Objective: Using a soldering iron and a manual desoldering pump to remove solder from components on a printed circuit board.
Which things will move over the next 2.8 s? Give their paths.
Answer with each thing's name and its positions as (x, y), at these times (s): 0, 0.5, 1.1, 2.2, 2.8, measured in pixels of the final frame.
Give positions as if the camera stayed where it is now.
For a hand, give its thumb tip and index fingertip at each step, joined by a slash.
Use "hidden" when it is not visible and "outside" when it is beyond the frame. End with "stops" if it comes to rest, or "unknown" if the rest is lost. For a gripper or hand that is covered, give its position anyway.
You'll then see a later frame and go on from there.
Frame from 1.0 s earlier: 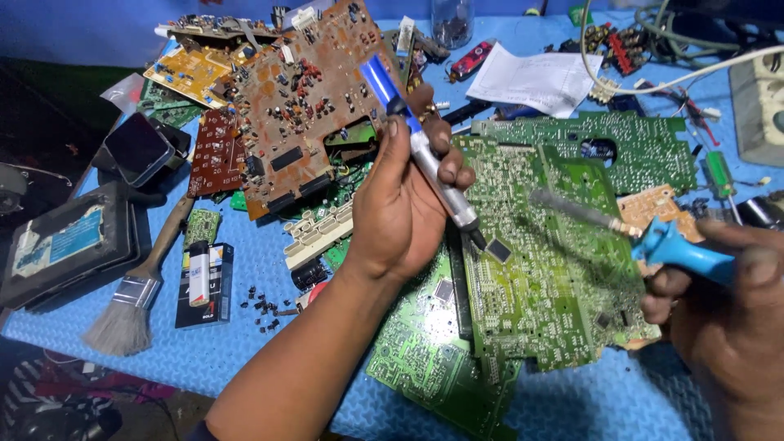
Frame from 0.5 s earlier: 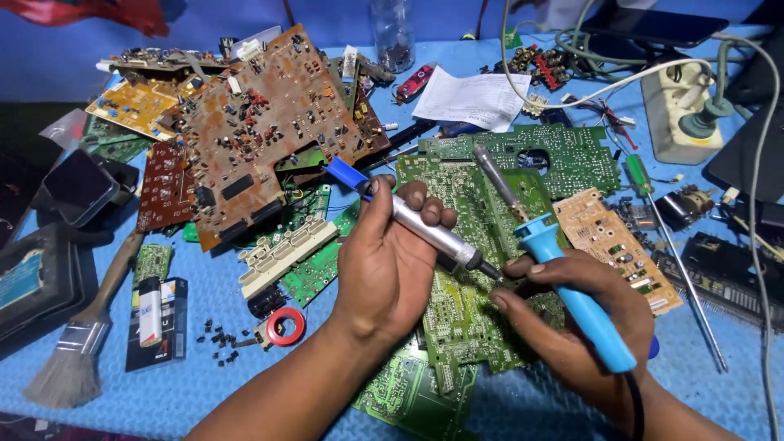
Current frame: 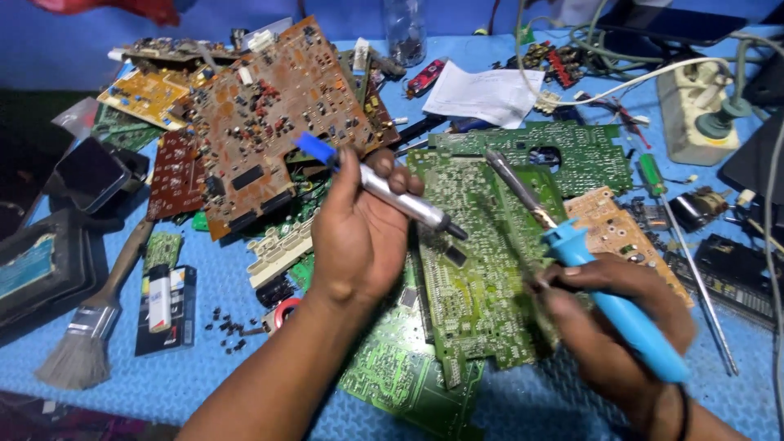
blue and silver desoldering pump: (382, 189) (332, 158) (346, 163) (368, 173) (401, 185)
blue-handled soldering iron: (576, 255) (608, 263) (572, 296) stops
left hand: (345, 152)/(362, 159) (309, 132)/(318, 94) (328, 135)/(340, 97) (364, 153)/(362, 107) (403, 169)/(405, 112)
right hand: (549, 298)/(570, 278) (686, 270)/(632, 255) (618, 278)/(583, 278) (613, 280)/(578, 283) (613, 281)/(579, 284)

